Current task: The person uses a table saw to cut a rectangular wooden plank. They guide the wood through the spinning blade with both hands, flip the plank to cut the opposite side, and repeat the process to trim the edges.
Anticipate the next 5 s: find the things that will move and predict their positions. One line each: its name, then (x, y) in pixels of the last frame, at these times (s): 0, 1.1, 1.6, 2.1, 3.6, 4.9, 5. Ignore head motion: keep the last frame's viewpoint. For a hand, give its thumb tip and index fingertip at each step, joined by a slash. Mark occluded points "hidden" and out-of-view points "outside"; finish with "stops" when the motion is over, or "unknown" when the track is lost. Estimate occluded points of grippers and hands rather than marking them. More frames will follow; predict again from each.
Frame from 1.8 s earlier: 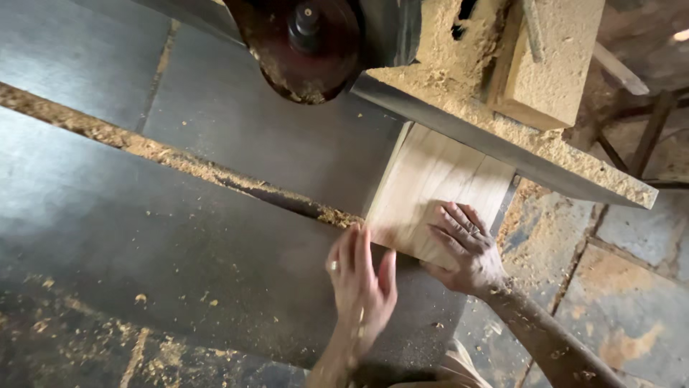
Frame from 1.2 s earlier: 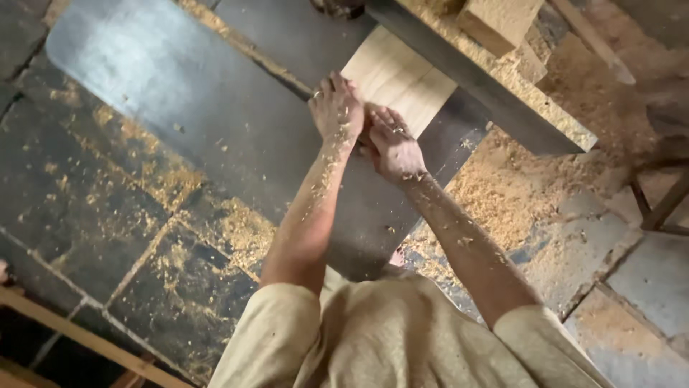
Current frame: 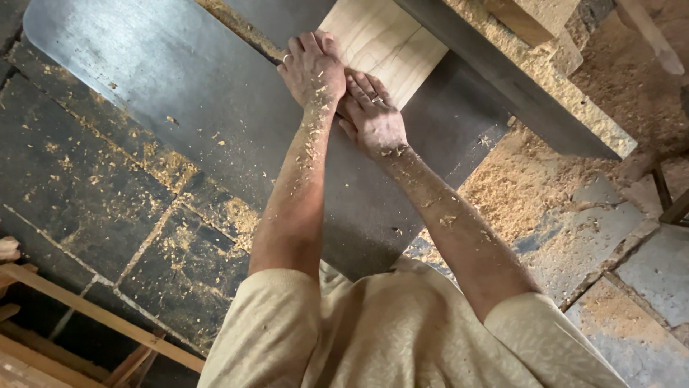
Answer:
light rectangular wooden plank: (381, 43) (377, 42) (377, 39) (376, 35) (372, 37) (365, 27) (364, 28)
left hand: (328, 37)/(311, 41) (320, 32)/(304, 38) (319, 28)/(303, 35) (317, 25)/(302, 31) (308, 18)/(295, 24) (302, 10)/(289, 16) (301, 8)/(289, 17)
right hand: (345, 124)/(346, 96) (339, 120)/(337, 89) (336, 118)/(335, 88) (337, 115)/(335, 83) (332, 110)/(326, 79) (325, 103)/(321, 70) (325, 102)/(321, 69)

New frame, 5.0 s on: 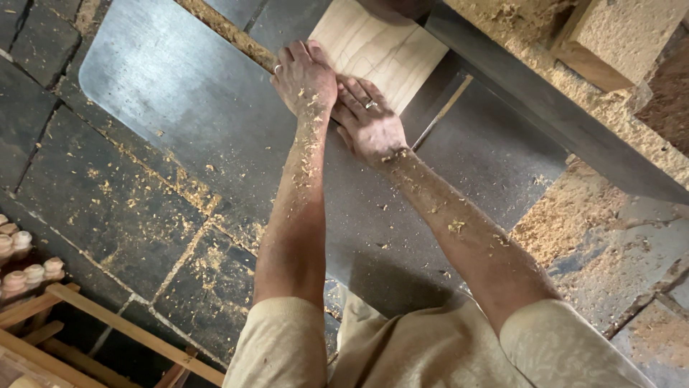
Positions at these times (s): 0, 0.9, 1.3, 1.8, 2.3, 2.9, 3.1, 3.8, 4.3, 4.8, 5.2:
light rectangular wooden plank: (375, 54) (374, 53) (373, 53) (372, 51) (366, 45) (362, 39) (359, 38) (355, 35) (351, 32) (340, 46) (370, 179)
left hand: (312, 42)/(302, 51) (310, 36)/(299, 45) (310, 37)/(298, 45) (308, 35)/(297, 41) (300, 31)/(290, 38) (293, 24)/(284, 32) (292, 26)/(283, 33) (289, 22)/(278, 30) (286, 18)/(277, 27) (280, 37)/(270, 41) (322, 215)/(304, 207)
right hand: (340, 130)/(333, 99) (337, 125)/(332, 97) (338, 126)/(331, 95) (337, 123)/(329, 92) (328, 115)/(322, 85) (323, 109)/(318, 80) (326, 110)/(319, 80) (321, 107)/(315, 75) (320, 105)/(313, 71) (323, 119)/(304, 88) (393, 246)/(385, 226)

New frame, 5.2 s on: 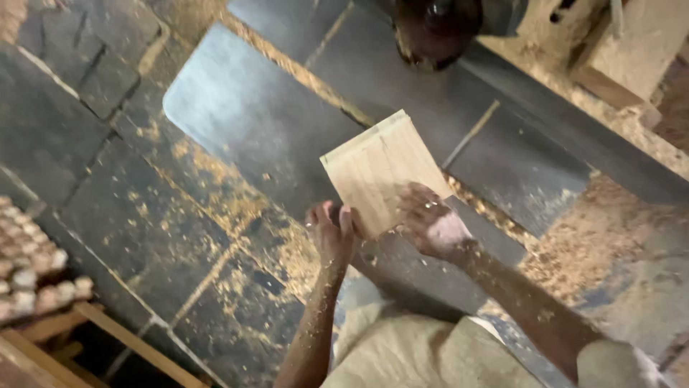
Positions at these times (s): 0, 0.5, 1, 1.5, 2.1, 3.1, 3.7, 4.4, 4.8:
light rectangular wooden plank: (385, 176) (431, 166) (468, 118) (470, 108) (469, 106) (465, 101) stops
left hand: (344, 210)/(328, 205) (389, 170)/(372, 162) (421, 119)/(401, 110) (423, 108)/(405, 105) (420, 102)/(402, 102) (418, 98)/(402, 104) (416, 97)/(400, 103) stops
right hand: (408, 233)/(400, 215) (421, 227)/(404, 203) (443, 164)/(441, 155) (439, 162)/(448, 153) (442, 158)/(444, 146) (441, 153)/(439, 143) (437, 154)/(438, 144) stops

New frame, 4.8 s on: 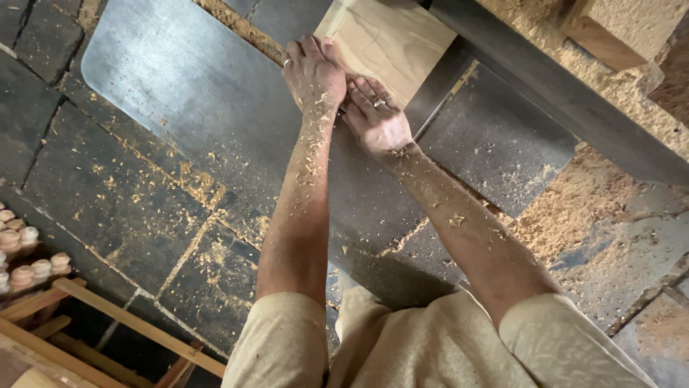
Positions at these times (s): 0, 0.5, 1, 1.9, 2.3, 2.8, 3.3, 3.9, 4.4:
light rectangular wooden plank: (382, 45) (380, 44) (379, 39) (375, 34) (370, 35) (364, 31) (358, 22) (392, 73) (498, 206)
left hand: (327, 38)/(311, 44) (324, 35)/(308, 41) (320, 31)/(307, 39) (315, 22)/(302, 25) (311, 16)/(297, 19) (307, 12)/(292, 14) (300, 7)/(289, 11) (341, 86)/(323, 86) (457, 229)/(425, 198)
right hand: (349, 111)/(349, 99) (347, 107)/(347, 96) (345, 106)/(344, 93) (338, 101)/(340, 88) (337, 98)/(338, 85) (335, 96)/(334, 81) (332, 85)/(329, 73) (379, 152)/(369, 129) (505, 259)/(489, 243)

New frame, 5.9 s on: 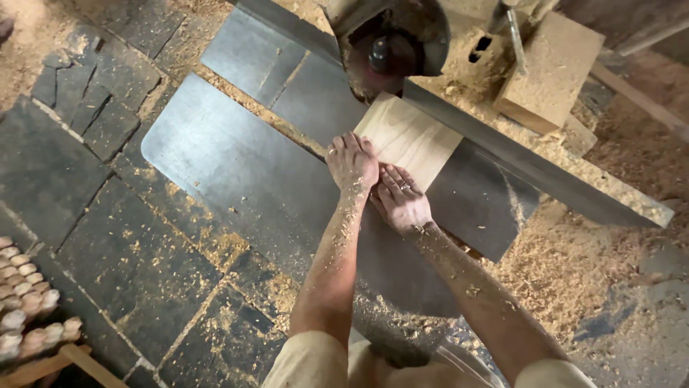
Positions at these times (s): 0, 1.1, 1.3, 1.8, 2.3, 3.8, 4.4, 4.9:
light rectangular wooden plank: (405, 143) (402, 145) (401, 145) (399, 144) (394, 145) (390, 141) (389, 137) (387, 137)
left hand: (364, 139)/(352, 139) (361, 139)/(346, 141) (359, 139)/(346, 142) (357, 138)/(344, 142) (353, 138)/(340, 141) (346, 133)/(331, 137) (344, 130)/(330, 134) (341, 129)/(329, 133)
right hand: (373, 195)/(381, 183) (370, 196)/(376, 185) (369, 196)/(375, 185) (367, 193)/(374, 182) (362, 192)/(370, 182) (354, 189)/(363, 180) (353, 186)/(360, 178) (351, 188)/(359, 175)

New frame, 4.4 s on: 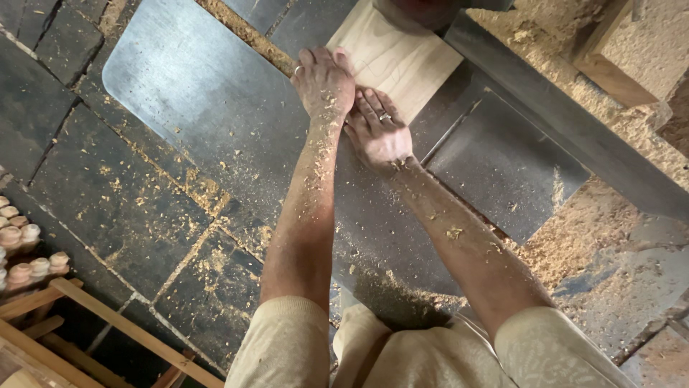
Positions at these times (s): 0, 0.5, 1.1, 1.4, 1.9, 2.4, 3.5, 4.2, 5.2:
light rectangular wooden plank: (392, 63) (389, 61) (387, 56) (381, 53) (379, 52) (374, 49) (368, 44) (358, 59) (425, 220)
left hand: (338, 51)/(322, 55) (335, 49)/(322, 54) (332, 47)/(319, 51) (329, 44)/(316, 48) (326, 38)/(311, 45) (322, 37)/(308, 41) (316, 30)/(301, 38) (314, 61)/(303, 64) (395, 190)/(376, 175)
right hand: (346, 121)/(354, 112) (342, 123)/(352, 108) (342, 121)/(348, 105) (341, 117)/(346, 101) (340, 111)/(344, 95) (335, 113)/(340, 94) (331, 107)/(334, 87) (334, 128)/(329, 102) (457, 157)/(456, 163)

